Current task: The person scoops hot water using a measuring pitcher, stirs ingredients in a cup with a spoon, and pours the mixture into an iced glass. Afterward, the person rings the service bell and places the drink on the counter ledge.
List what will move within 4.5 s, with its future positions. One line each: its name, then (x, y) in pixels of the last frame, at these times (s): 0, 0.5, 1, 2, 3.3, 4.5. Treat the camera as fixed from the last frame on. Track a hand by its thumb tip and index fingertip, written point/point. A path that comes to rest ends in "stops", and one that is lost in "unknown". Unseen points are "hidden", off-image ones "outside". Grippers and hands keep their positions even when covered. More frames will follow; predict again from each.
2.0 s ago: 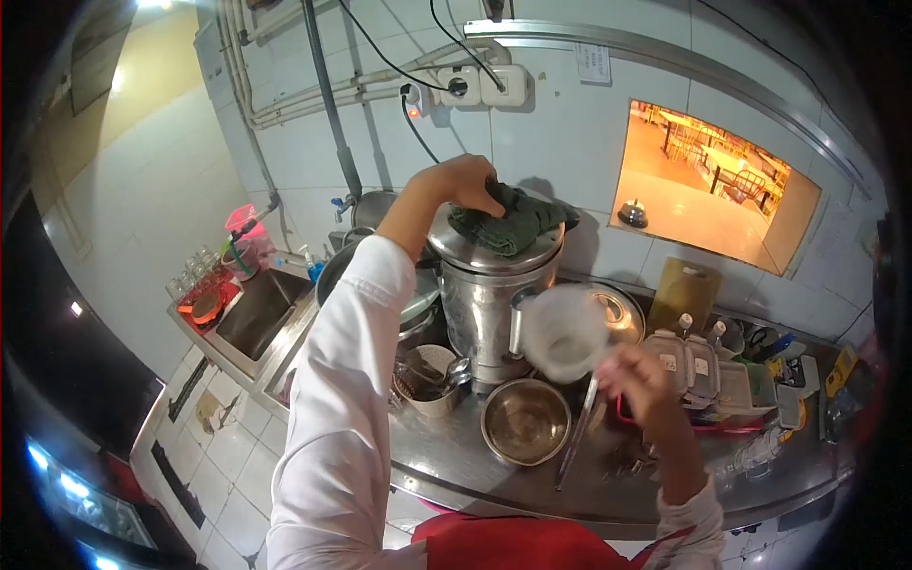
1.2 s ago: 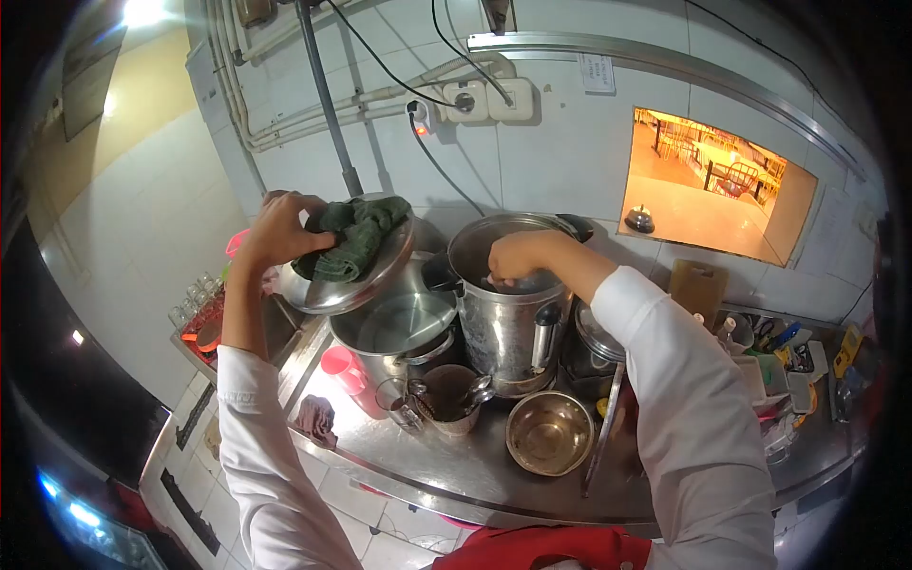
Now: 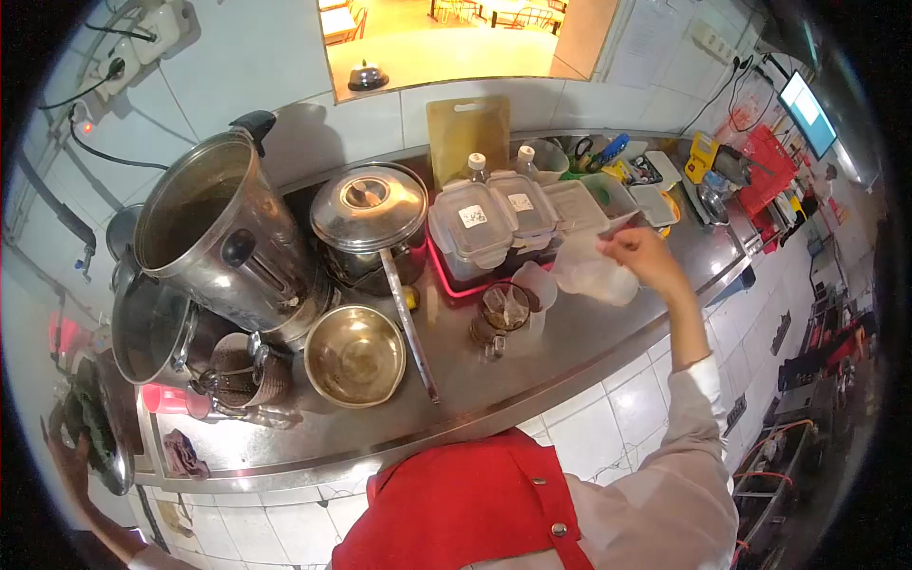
translucent measuring pitcher: (594, 271) (586, 276) (597, 273) (104, 144) (81, 308) (91, 166)
round steel boiler lid: (103, 433) (104, 430) (102, 435) (112, 456) (139, 474) (137, 476)
dark green cloth: (88, 418) (90, 412) (87, 416) (107, 443) (138, 467) (136, 469)
left hand: (79, 441)/(60, 408) (74, 442)/(57, 404) (73, 446)/(55, 409) (103, 465)/(80, 438) (139, 489)/(113, 460) (137, 492)/(110, 461)
right hand: (601, 245)/(615, 261) (581, 263)/(605, 266) (606, 251)/(618, 266) (133, 212)/(131, 203) (81, 288)/(82, 298) (116, 250)/(114, 243)

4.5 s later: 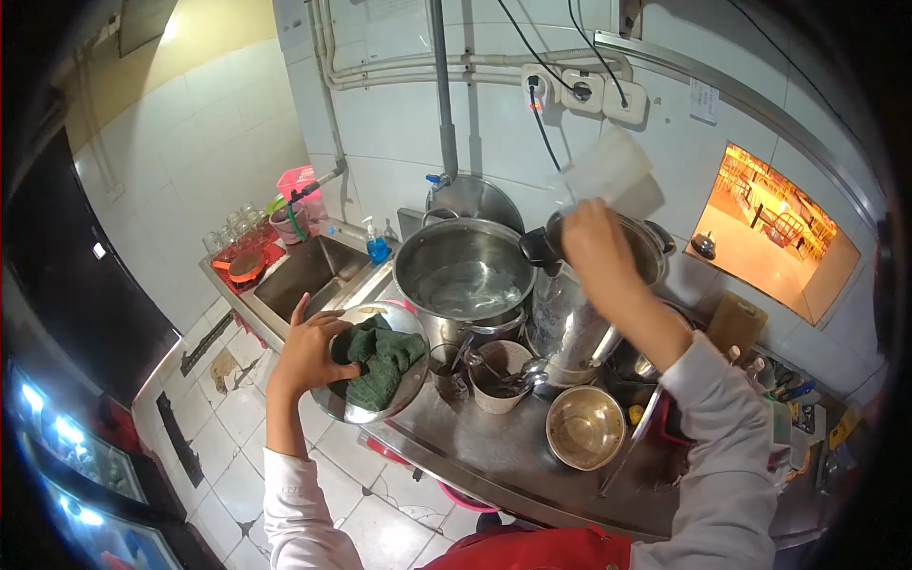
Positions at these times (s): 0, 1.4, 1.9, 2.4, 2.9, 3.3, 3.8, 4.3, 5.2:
translucent measuring pitcher: (606, 171) (466, 203) (605, 213) (627, 188) (464, 243) (455, 298) (463, 281) (461, 195) (643, 226)
round steel boiler lid: (370, 363) (364, 371) (379, 365) (384, 364) (374, 381) (367, 391) (364, 384) (371, 337) (553, 188)
dark green cloth: (378, 359) (371, 368) (386, 361) (393, 360) (382, 376) (375, 388) (372, 381) (380, 334) (566, 177)
left hand: (355, 372)/(350, 328) (348, 381)/(341, 337) (365, 376)/(358, 330) (369, 375)/(365, 330) (361, 391)/(354, 348) (356, 400)/(352, 361) (352, 393)/(347, 354) (354, 345)/(349, 299) (528, 173)/(529, 128)
right hand: (580, 239)/(578, 232) (501, 186)/(486, 192) (623, 194)/(625, 208) (612, 234)/(616, 234) (459, 293)/(461, 285) (469, 299)/(477, 298) (473, 271)/(471, 280) (494, 171)/(487, 187) (628, 255)/(633, 250)

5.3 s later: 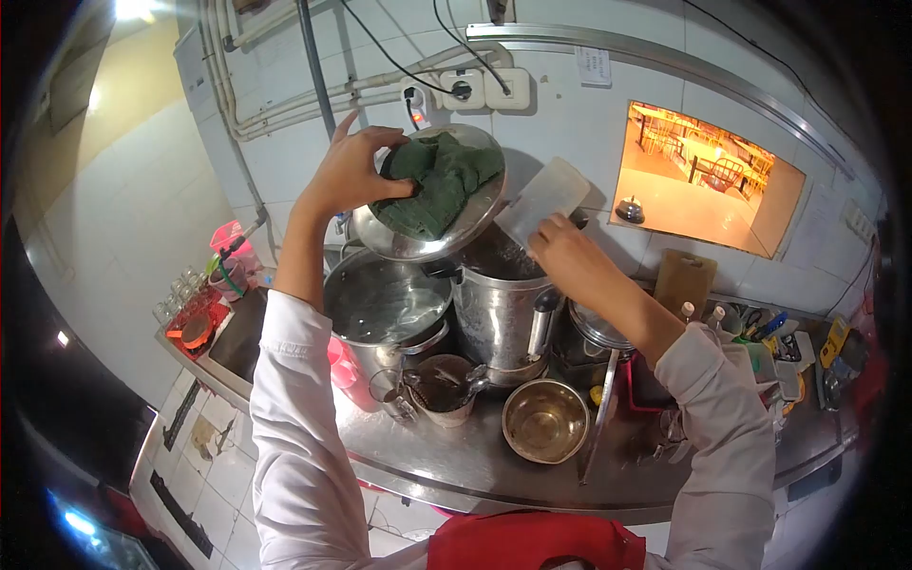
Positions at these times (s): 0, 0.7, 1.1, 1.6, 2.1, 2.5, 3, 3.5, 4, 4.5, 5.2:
translucent measuring pitcher: (543, 202) (654, 238) (773, 346) (814, 371) (733, 310) stops
round steel boiler lid: (429, 195) (505, 224) (509, 240) (530, 237) stops
dark green cloth: (436, 181) (521, 208) (532, 226) (549, 225) stops
small plastic measuring cup: hidden (690, 422) (690, 422) (690, 422) (690, 422) (690, 422) (698, 424) (708, 439) (724, 440) (707, 443) (718, 441)
left hand: (403, 186)/(399, 143) (499, 206)/(495, 172) (512, 222)/(503, 190) (501, 222)/(525, 183) (691, 453)/(699, 436) (689, 476)/(676, 461) (697, 451)/(691, 457) (693, 439)/(681, 461) (724, 457)/(723, 419) (708, 455)/(710, 422) (723, 455)/(717, 425)
right hand: (542, 255)/(540, 248) (690, 233)/(680, 245) (813, 358)/(804, 355) (833, 394)/(829, 389) (748, 317)/(741, 318) (780, 355)/(779, 350) (756, 374)/(752, 369) (794, 354)/(793, 349) (730, 439)/(727, 430) (726, 436)/(721, 431) (723, 431)/(720, 425)

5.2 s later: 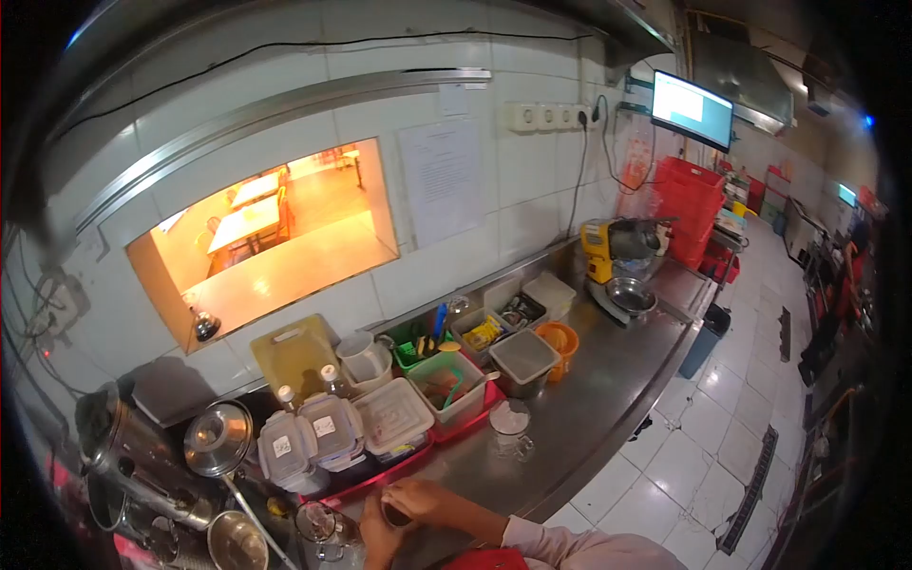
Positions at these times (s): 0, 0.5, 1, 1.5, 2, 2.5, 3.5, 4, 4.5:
small metal spoon: hidden hidden (383, 502) (386, 500) (390, 492) (393, 491) (393, 490) (393, 491) (410, 480)
right hand: (388, 503)/(387, 494) (378, 505)/(379, 501) (377, 497)/(386, 499) (380, 494)/(389, 494) (386, 488)/(394, 490) (389, 485)/(398, 488) (387, 488)/(394, 491) (387, 487)/(395, 489) (406, 475)/(411, 480)

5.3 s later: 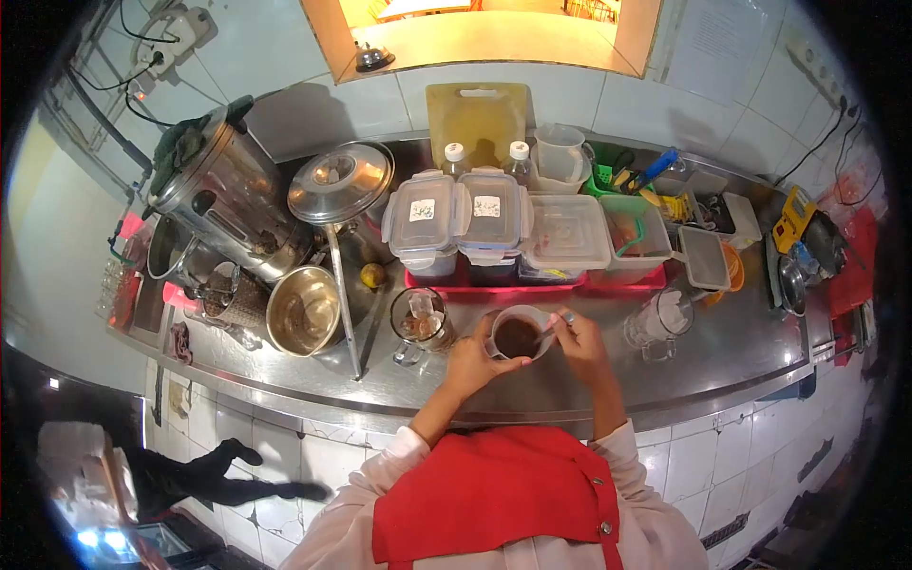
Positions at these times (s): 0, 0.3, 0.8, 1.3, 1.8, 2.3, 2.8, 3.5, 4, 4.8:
small metal spoon: (556, 325) (540, 332) (529, 330) (516, 342) (528, 340) (525, 340) (533, 335) (533, 334) (525, 342) (520, 341)
right hand: (555, 317)/(550, 323) (541, 330)/(541, 329) (525, 334)/(528, 331) (514, 347)/(517, 341) (522, 342)/(525, 337) (519, 347)/(519, 334) (522, 343)/(525, 335) (526, 342)/(529, 337) (520, 346)/(520, 341) (519, 349)/(513, 340)

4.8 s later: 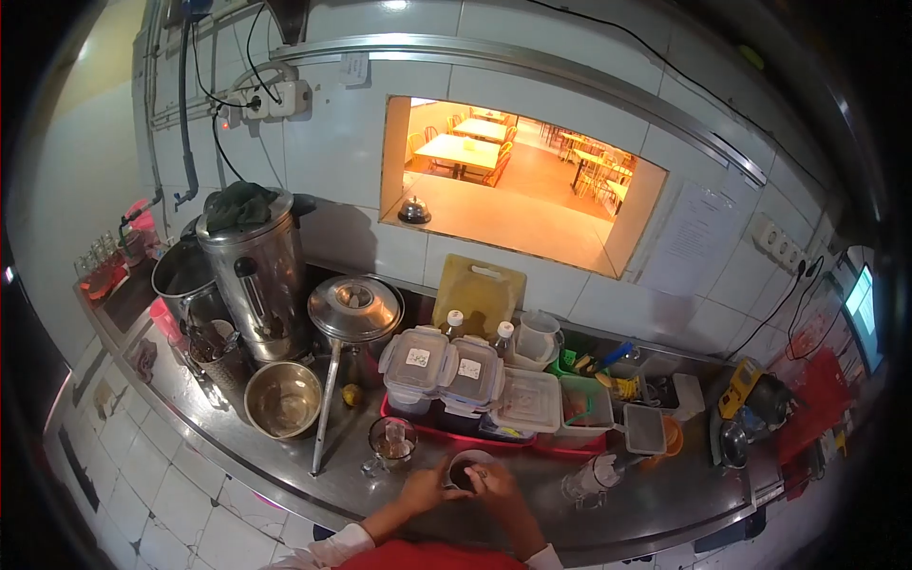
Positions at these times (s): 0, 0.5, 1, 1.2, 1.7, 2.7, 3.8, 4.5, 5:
right hand: (473, 481)/(471, 472) (478, 484)/(478, 472) (472, 481)/(472, 470) (478, 480)/(480, 468) (468, 478)/(470, 472) (471, 476)/(473, 470) (470, 470)/(473, 471) (468, 470)/(470, 470) (478, 463)/(480, 463)

